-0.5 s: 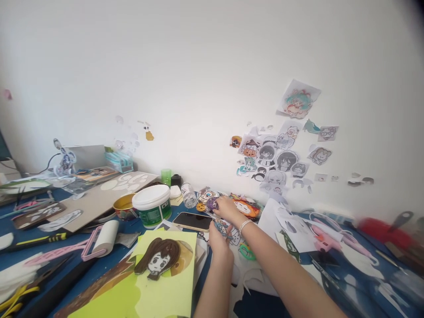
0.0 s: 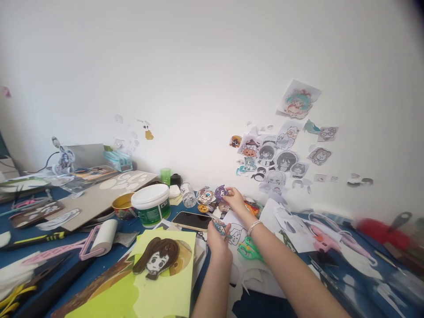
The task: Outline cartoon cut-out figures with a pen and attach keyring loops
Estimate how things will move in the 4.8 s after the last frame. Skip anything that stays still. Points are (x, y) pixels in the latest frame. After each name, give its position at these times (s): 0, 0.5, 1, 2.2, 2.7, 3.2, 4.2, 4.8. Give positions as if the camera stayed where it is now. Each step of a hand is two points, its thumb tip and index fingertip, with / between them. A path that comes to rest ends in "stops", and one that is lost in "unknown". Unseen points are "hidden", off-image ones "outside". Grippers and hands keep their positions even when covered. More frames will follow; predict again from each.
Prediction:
purple cartoon cut-out: (221, 194) (225, 228) (224, 229) (212, 226) (212, 227) (212, 226) (212, 209) (212, 212)
brown-haired cartoon cut-out: hidden hidden (228, 199) (226, 226) (226, 227) (227, 227) (223, 213) (224, 211)
left hand: (212, 217)/(217, 218) (214, 218)/(217, 218) (213, 216)/(216, 217) (217, 218)/(219, 219) (217, 218)/(219, 220) (217, 218)/(219, 220) (215, 210)/(216, 208) (218, 208)/(217, 207)
right hand: (219, 195)/(220, 192) (221, 210)/(219, 206) (225, 205)/(223, 196) unknown

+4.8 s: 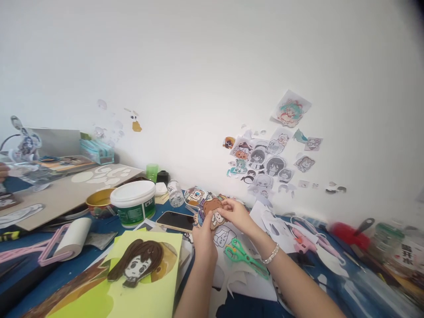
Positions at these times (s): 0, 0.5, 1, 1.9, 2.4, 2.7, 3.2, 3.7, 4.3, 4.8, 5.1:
blue and white cartoon cut-out: hidden (210, 226) (210, 226) (209, 193) (210, 196) stops
purple cartoon cut-out: (201, 214) (200, 209) (199, 196) stops
brown-haired cartoon cut-out: (214, 213) (207, 199) (209, 199) (209, 201) hidden hidden hidden hidden hidden hidden hidden
blonde-haired cartoon cut-out: hidden hidden (218, 222) (217, 228) (232, 229) (270, 253) (284, 254) (287, 259) (285, 257) (284, 256) (288, 258)
left hand: (208, 210)/(207, 209) (200, 217)/(203, 217) (202, 218)/(206, 219) (209, 217)/(210, 218) (225, 219)/(223, 216) (264, 242)/(259, 234) (284, 250)/(275, 249) (293, 259)/(282, 256) (284, 252)/(275, 251) (283, 249)/(276, 248) (285, 243)/(286, 251)
right hand: (218, 211)/(220, 207) (210, 193)/(208, 193) (209, 193)/(211, 191) (205, 191)/(206, 189) (238, 223)/(236, 217) (279, 250)/(274, 243) (300, 266)/(298, 265) (297, 265)/(293, 269) (319, 261)/(312, 263) (306, 255)/(297, 263) (301, 255)/(294, 267)

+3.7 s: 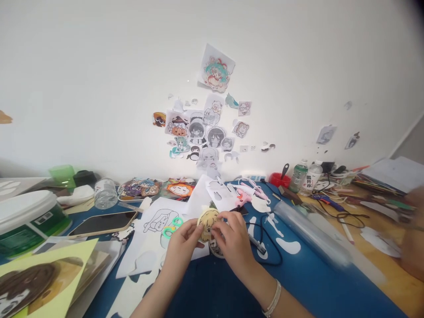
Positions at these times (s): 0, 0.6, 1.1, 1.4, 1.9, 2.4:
blonde-haired cartoon cut-out: (208, 224) (207, 223) (206, 222) (208, 223) (209, 227) (216, 238)
left hand: (208, 223)/(206, 223) (202, 220)/(201, 221) (199, 218)/(201, 218) (196, 214)/(206, 218) (200, 218)/(205, 220) (207, 228)/(208, 229)
right hand: (217, 225)/(214, 230) (231, 216)/(226, 219) (225, 214)/(221, 223) (221, 216)/(219, 227) (238, 209)/(234, 217) (248, 235)/(244, 230)

